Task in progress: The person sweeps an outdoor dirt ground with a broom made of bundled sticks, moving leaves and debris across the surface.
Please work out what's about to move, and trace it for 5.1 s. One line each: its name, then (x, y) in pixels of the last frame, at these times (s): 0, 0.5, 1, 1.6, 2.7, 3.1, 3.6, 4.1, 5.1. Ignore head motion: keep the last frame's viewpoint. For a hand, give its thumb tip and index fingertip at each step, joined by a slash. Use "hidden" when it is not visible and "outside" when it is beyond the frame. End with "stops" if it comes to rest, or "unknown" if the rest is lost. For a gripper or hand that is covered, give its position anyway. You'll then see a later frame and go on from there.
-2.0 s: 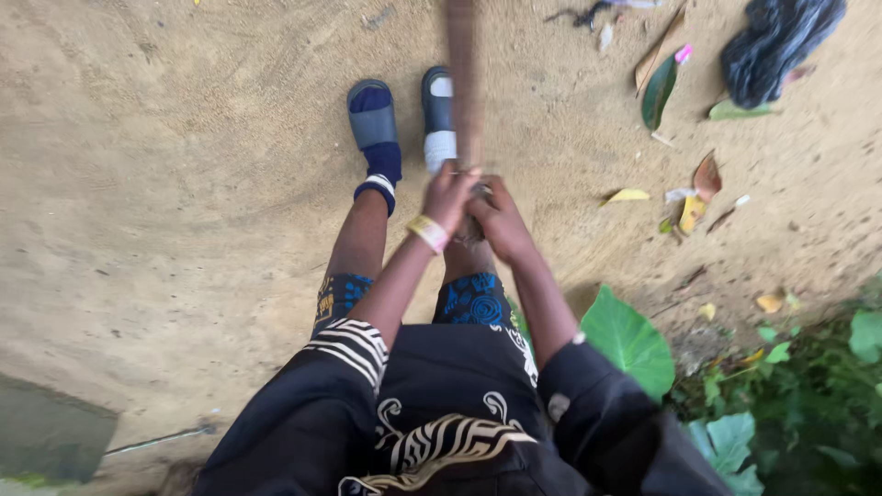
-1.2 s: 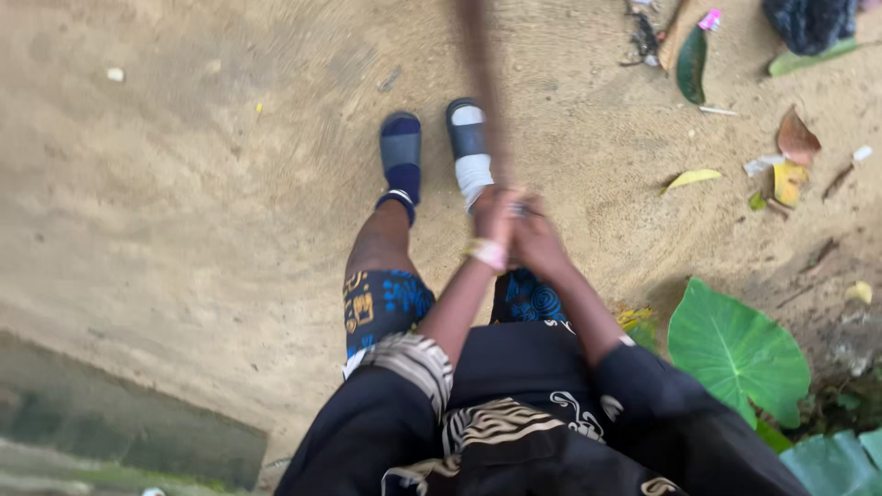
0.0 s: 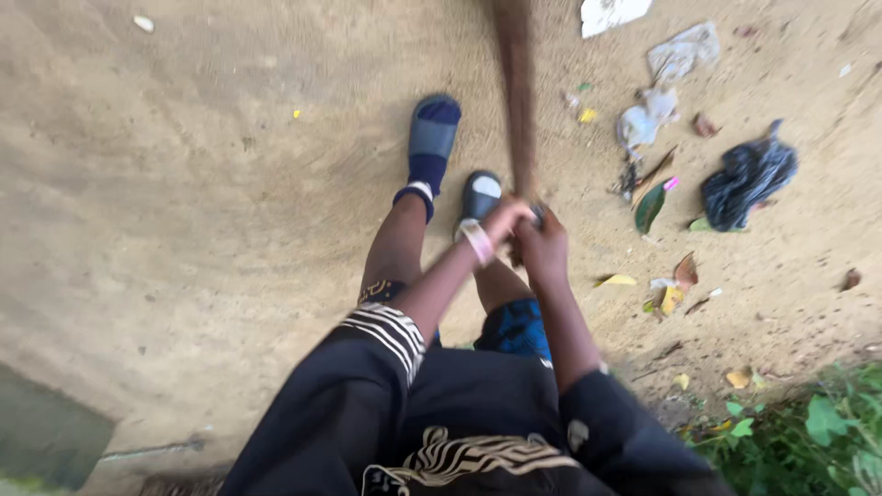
bundled stick broom: (518, 103) (384, 85) (574, 146) (667, 195) (659, 168) (731, 200) (757, 242) (691, 202) (810, 103)
left hand: (529, 209)/(532, 210) (416, 162)/(417, 163) (536, 239)/(527, 235) (637, 246)/(623, 241) (668, 264)/(654, 274) (715, 249)/(691, 270) (721, 285)/(699, 284) (677, 196)/(660, 188) (847, 86)/(809, 74)
right hand: (516, 224)/(517, 213) (423, 192)/(429, 169) (518, 258)/(519, 255) (641, 255)/(637, 252) (684, 285)/(687, 261) (744, 275)/(737, 271) (727, 300)/(722, 300) (694, 207)/(686, 179) (853, 60)/(834, 55)

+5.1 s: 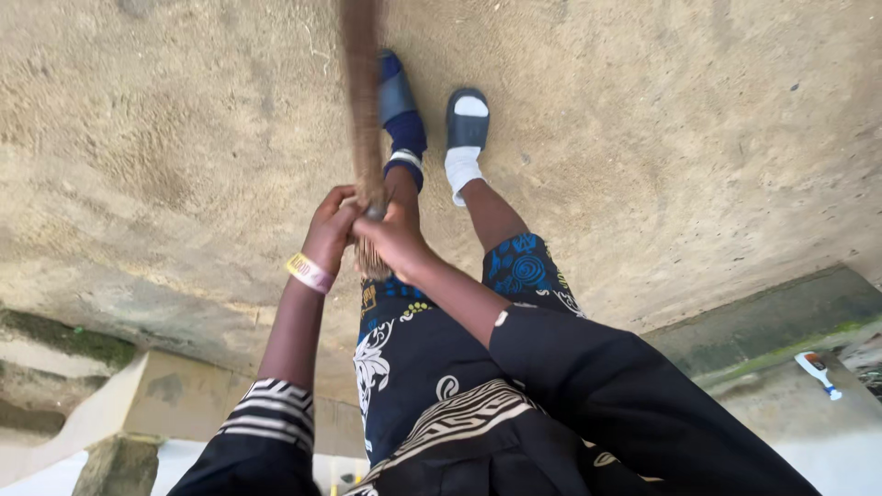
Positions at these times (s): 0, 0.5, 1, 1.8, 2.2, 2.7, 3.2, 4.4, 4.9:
bundled stick broom: (364, 110) (383, 94) (368, 73) outside (571, 2) (633, 5) outside outside outside
left hand: (363, 199)/(367, 194) (388, 179)/(400, 186) (395, 166)/(391, 166) (517, 110)/(522, 100) (557, 125)/(529, 131) (572, 129)/(556, 129) (560, 128)/(540, 109) (411, 18)/(383, 3) outside
right hand: (358, 226)/(359, 221) (373, 205)/(365, 213) (384, 205)/(388, 196) (503, 116)/(504, 121) (524, 139)/(543, 130) (531, 132)/(562, 134) (541, 120)/(568, 111) (412, 19)/outside (527, 10)/(553, 8)

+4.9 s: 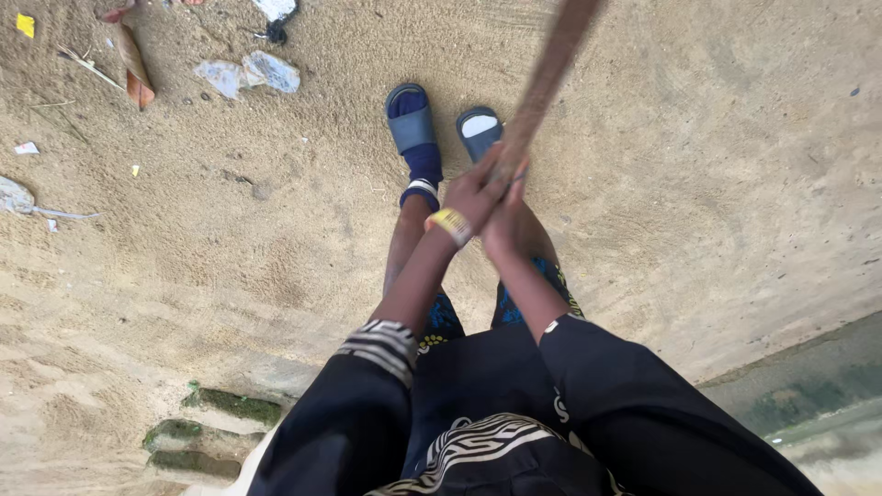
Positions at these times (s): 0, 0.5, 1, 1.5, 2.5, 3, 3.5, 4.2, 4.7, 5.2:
bundled stick broom: (544, 83) (279, 67) (441, 58) (477, 51) outside outside outside outside outside outside
left hand: (505, 177)/(496, 139) (332, 158)/(305, 126) (433, 157)/(430, 135) (465, 158)/(464, 142) (519, 49)/(515, 48) (569, 50)/(555, 67) (579, 25)/(566, 37) outside outside outside
right hand: (495, 182)/(521, 165) (344, 174)/(350, 118) (433, 136)/(471, 94) (446, 156)/(466, 123) (488, 56)/(481, 52) (557, 85)/(558, 43) (565, 36)/(568, 23) outside outside outside

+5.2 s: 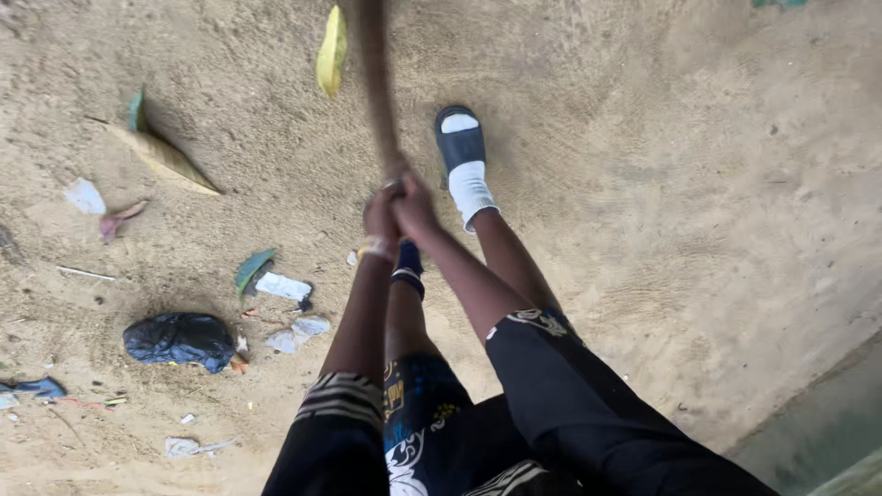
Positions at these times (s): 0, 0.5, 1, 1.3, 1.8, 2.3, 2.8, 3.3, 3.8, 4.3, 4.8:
bundled stick broom: (379, 85) (489, 115) (243, 223) (497, 79) outside outside (248, 26) (199, 90) outside outside outside
narrow yellow leaf: (331, 51) (331, 51) (186, 165) (206, 173) stops
long curled tan and green leaf: (158, 156) (158, 156) (140, 145) (125, 147) stops
left hand: (391, 197)/(405, 199) (447, 226)/(455, 228) (352, 277)/(359, 268) (501, 155)/(493, 150) (383, 83)/(393, 85) (475, 81)/(476, 76) (382, 161)/(352, 145) (282, 213)/(266, 201) (342, 122)/(328, 108) (264, 95)/(248, 96) outside
right hand: (397, 199)/(398, 177) (448, 229)/(459, 211) (366, 287)/(352, 255) (488, 174)/(493, 140) (394, 100)/(390, 71) (466, 90)/(480, 61) (352, 160)/(358, 103) (300, 223)/(300, 179) (332, 116)/(334, 76) (291, 122)/(281, 75) outside

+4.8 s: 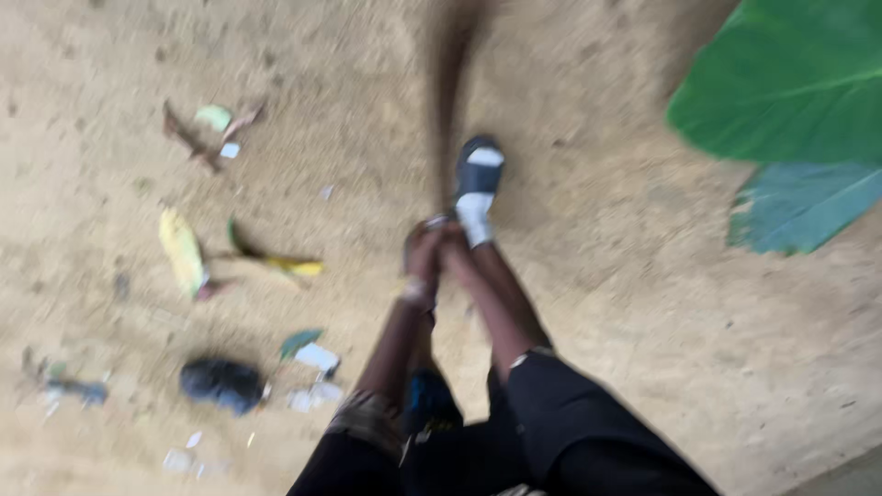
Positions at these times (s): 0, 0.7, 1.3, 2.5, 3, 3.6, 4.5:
bundled stick broom: (446, 103) (608, 56) outside outside outside outside outside
left hand: (440, 237)/(441, 233) (535, 167)/(520, 160) (495, 130)/(480, 127) (491, 108)/(476, 116) (506, 27)/(503, 21) (475, 61)/(478, 57) outside
right hand: (433, 226)/(433, 217) (523, 159)/(518, 162) (500, 116)/(482, 114) (495, 98)/(488, 102) (532, 35)/(537, 28) (477, 72)/(484, 64) outside

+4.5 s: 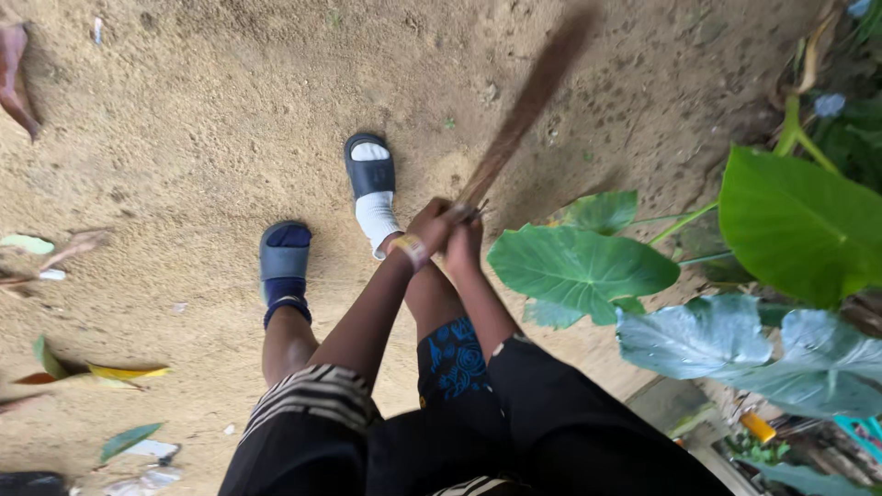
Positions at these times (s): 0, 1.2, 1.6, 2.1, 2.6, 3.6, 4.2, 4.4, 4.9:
bundled stick broom: (521, 117) (300, 51) (361, 36) (220, 48) (192, 113) outside outside outside outside
left hand: (454, 207)/(450, 205) (317, 102)/(321, 109) (335, 106)/(338, 105) (274, 106)/(272, 89) (233, 214)/(244, 211) (40, 132)/(60, 122) (43, 104)/(73, 112) (65, 45)/(84, 40) outside
right hand: (449, 214)/(449, 205) (319, 104)/(331, 87) (333, 99)/(350, 93) (259, 145)/(280, 104) (216, 246)/(242, 210) (35, 167)/outside outside outside outside

